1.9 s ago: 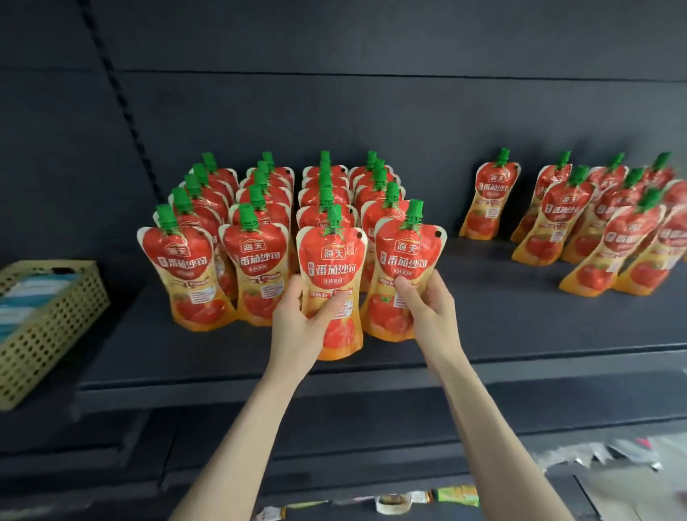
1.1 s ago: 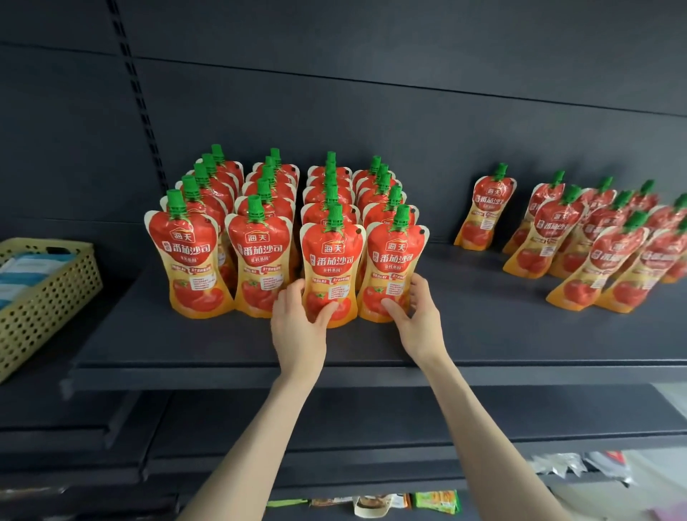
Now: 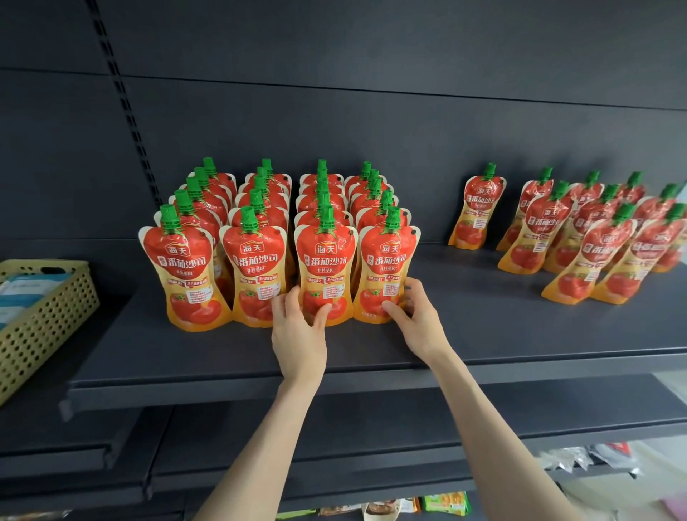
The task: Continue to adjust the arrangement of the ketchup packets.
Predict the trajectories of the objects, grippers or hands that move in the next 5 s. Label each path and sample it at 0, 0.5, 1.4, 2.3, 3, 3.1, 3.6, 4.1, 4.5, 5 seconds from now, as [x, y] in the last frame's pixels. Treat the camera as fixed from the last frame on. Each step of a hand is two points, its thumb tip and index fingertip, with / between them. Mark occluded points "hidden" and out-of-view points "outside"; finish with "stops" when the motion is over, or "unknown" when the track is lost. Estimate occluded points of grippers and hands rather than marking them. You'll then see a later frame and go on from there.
red ketchup pouch with green cap: [593, 257] [593, 257] [601, 251] [535, 262] [428, 218] [426, 218] [417, 213] [413, 211] stops
red ketchup pouch with green cap: [642, 258] [642, 258] [642, 258] [571, 256] [469, 218] [468, 218] [454, 213] stops
left hand: [330, 301]/[298, 288] [413, 308]/[407, 301] [617, 268]/[588, 252] [543, 270]/[530, 257] [435, 226]/[423, 217] [435, 234]/[416, 223] [419, 232]/[400, 219] [415, 229]/[397, 216] [413, 229]/[395, 216] [424, 223]/[395, 212]
right hand: [383, 299]/[393, 279] [488, 306]/[484, 298] [660, 270]/[666, 262] [567, 272]/[558, 259] [464, 229]/[465, 219] [463, 233]/[464, 219] [450, 231]/[458, 216] [456, 229]/[462, 217] stops

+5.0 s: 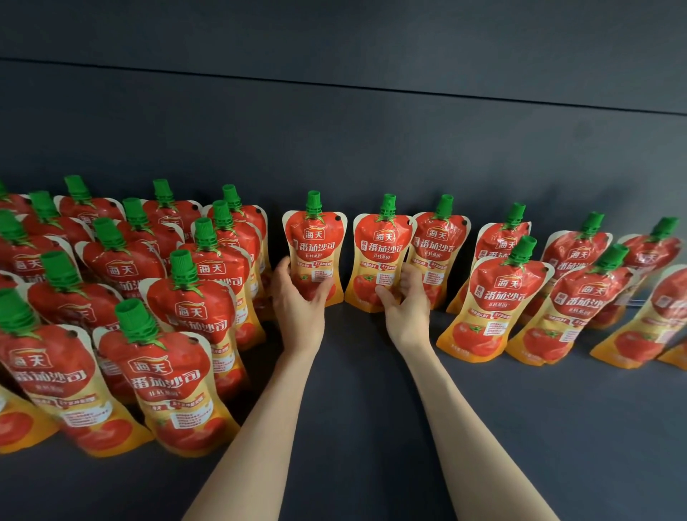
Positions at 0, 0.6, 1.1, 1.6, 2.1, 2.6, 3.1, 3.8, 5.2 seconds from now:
red ketchup pouch with green cap: [315, 252] [310, 251] [308, 251] [307, 251] [310, 231] stops
red ketchup pouch with green cap: [380, 257] [379, 257] [378, 257] [377, 256] [385, 234] stops
red ketchup pouch with green cap: [497, 303] [497, 303] [497, 303] [497, 303] [497, 303] [498, 309] [427, 320] [314, 286] [305, 275]
red ketchup pouch with green cap: [573, 308] [573, 308] [573, 308] [573, 308] [573, 308] [573, 308] [503, 311] [380, 285] [374, 278]
left hand: [330, 275]/[292, 255] [322, 274]/[286, 254] [322, 276]/[284, 253] [318, 279]/[277, 257] [447, 311]/[437, 295] [510, 321]/[478, 303] [436, 330]/[414, 314] [324, 299]/[305, 280] [313, 299]/[280, 277]
right hand: [382, 284]/[396, 264] [383, 284]/[396, 263] [382, 283]/[394, 261] [382, 280]/[400, 256] [507, 320]/[500, 317] [565, 319]/[573, 301] [500, 317]/[505, 307] [374, 297]/[383, 285] [369, 308]/[394, 286]

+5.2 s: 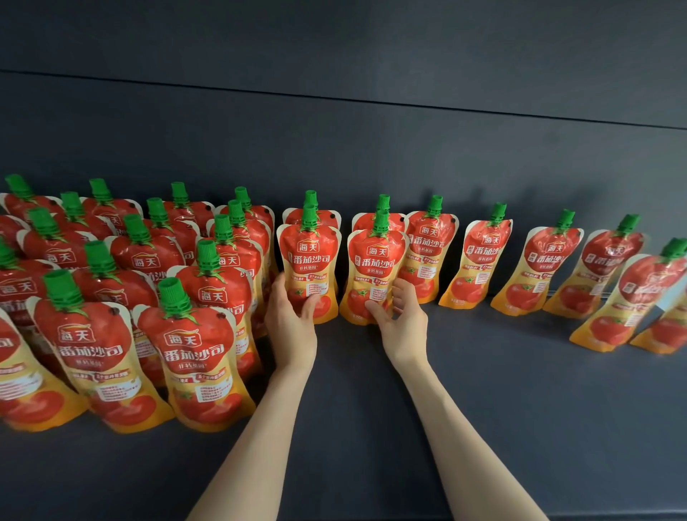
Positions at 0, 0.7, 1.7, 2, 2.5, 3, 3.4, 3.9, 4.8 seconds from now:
red ketchup pouch with green cap: [309, 269] [310, 250] stops
red ketchup pouch with green cap: [372, 271] [378, 255] stops
red ketchup pouch with green cap: [427, 250] [427, 250] [438, 258] [469, 281] [440, 321] [334, 310] [322, 307] [314, 292] [307, 286]
red ketchup pouch with green cap: [480, 259] [480, 259] [481, 264] [511, 295] [517, 322] [413, 309] [392, 309] [378, 294] [376, 290]
left hand: [317, 291]/[286, 271] [329, 302]/[308, 284] [460, 214]/[440, 198] [509, 232]/[481, 221] [480, 334]/[469, 318] [359, 315]/[344, 294] [332, 349]/[301, 317] [323, 325]/[286, 302] [318, 316]/[279, 294]
right hand: [368, 299]/[391, 279] [401, 293]/[414, 281] [502, 226]/[500, 211] [536, 240]/[535, 227] [518, 331]/[524, 302] [407, 314]/[411, 300] [377, 337]/[394, 319] [365, 323]/[383, 305] [371, 321]/[388, 303]

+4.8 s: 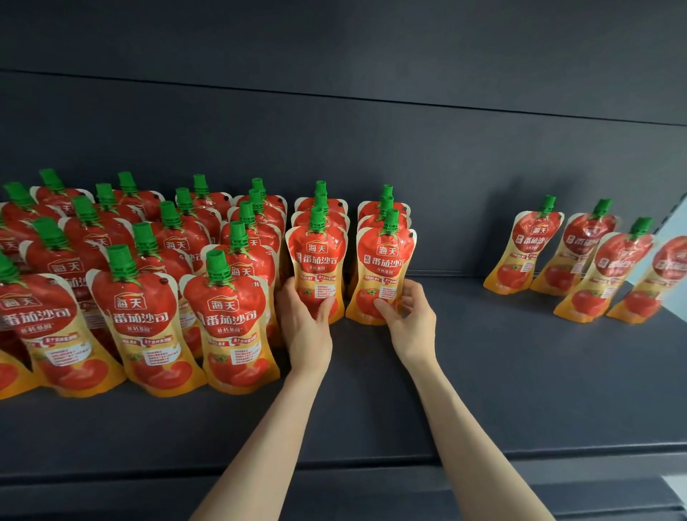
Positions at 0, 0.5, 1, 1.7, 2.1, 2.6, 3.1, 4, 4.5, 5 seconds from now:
red ketchup pouch with green cap: [318, 269] [318, 268] [318, 268] [317, 248] stops
red ketchup pouch with green cap: [608, 273] [608, 273] [608, 273] [608, 273] [608, 273] [607, 271] [623, 294] [395, 341] [341, 304] [331, 298]
red ketchup pouch with green cap: [655, 279] [655, 279] [655, 279] [655, 279] [655, 279] [652, 275] [648, 291] [448, 325] [398, 298] [388, 292]
left hand: [331, 293]/[295, 275] [331, 294]/[294, 275] [330, 296]/[293, 275] [443, 305]/[440, 296] [605, 313]/[607, 307] [629, 281]/[591, 267] [640, 299]/[613, 290] [399, 354]/[393, 347] [351, 321]/[337, 298] [343, 330]/[309, 303]
right hand: [378, 297]/[392, 281] [378, 296]/[393, 280] [381, 296]/[395, 280] [508, 302]/[505, 293] [672, 313]/[667, 306] [668, 285]/outside [672, 293]/[674, 299] [464, 333]/[463, 339] [399, 312]/[400, 306] [385, 322]/[399, 300]

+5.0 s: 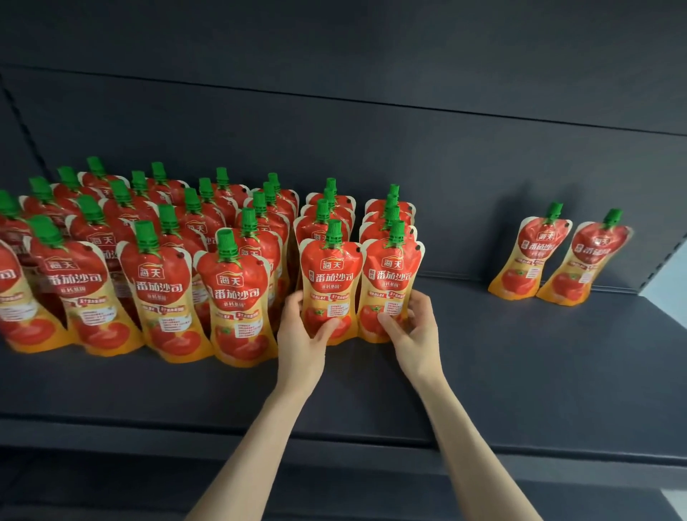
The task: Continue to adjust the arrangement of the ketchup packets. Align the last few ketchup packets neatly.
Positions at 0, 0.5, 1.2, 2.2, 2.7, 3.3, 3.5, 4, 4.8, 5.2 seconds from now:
red ketchup pouch with green cap: [331, 286] [325, 282] [322, 280] [321, 279] [320, 278] [322, 258] stops
red ketchup pouch with green cap: [388, 285] [384, 284] [386, 284] [386, 285] [385, 285] [390, 265] stops
red ketchup pouch with green cap: [532, 254] [532, 254] [532, 254] [532, 254] [532, 254] [532, 254] [532, 254] [533, 250] [544, 279] [487, 367]
red ketchup pouch with green cap: [587, 260] [587, 260] [587, 260] [587, 260] [587, 260] [587, 260] [587, 260] [587, 258] [591, 284] [540, 347]
left hand: [340, 316]/[311, 289] [335, 309]/[297, 281] [331, 309]/[292, 287] [331, 309]/[289, 284] [331, 316]/[290, 286] [443, 306]/[440, 294] [510, 295]/[503, 285] [548, 267]/[508, 249] [553, 292]/[533, 288] [496, 377]/[478, 361]
right hand: [381, 312]/[396, 292] [375, 311]/[391, 293] [378, 309]/[395, 293] [377, 311]/[395, 292] [377, 315]/[403, 291] [514, 312]/[510, 304] [570, 303]/[563, 297] [593, 270]/[604, 259] [595, 291]/[590, 289] [547, 361]/[544, 358]

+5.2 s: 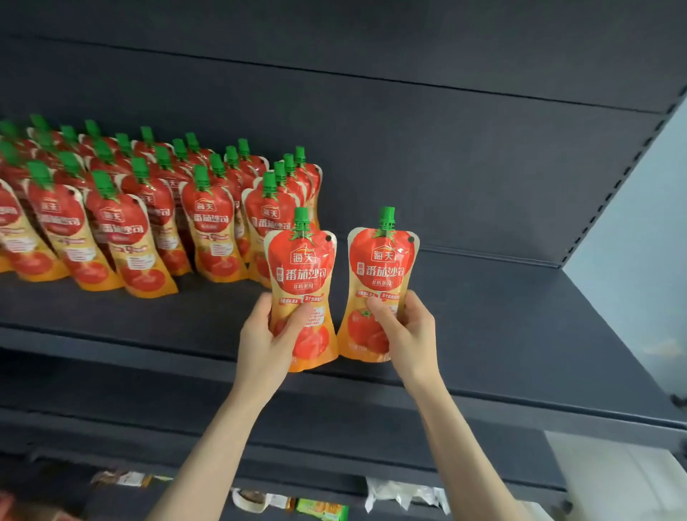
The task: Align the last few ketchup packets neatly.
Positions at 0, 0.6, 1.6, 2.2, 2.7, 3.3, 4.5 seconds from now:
red ketchup pouch with green cap: [302, 294] [167, 263] [193, 251] [194, 249] [196, 249] [198, 250] [187, 248]
red ketchup pouch with green cap: [378, 289] [246, 267] [266, 257] [269, 257] [270, 257] [268, 257] [263, 256]
left hand: [310, 304]/[301, 291] [174, 279]/[170, 262] [193, 282]/[175, 260] [193, 280]/[178, 257] [194, 282]/[178, 259] [194, 282]/[177, 260] [176, 280]/[167, 261]
right hand: [372, 298]/[375, 297] [233, 275]/[242, 269] [246, 283]/[271, 265] [250, 283]/[277, 265] [250, 283]/[277, 264] [248, 284]/[276, 265] [250, 282]/[286, 259]

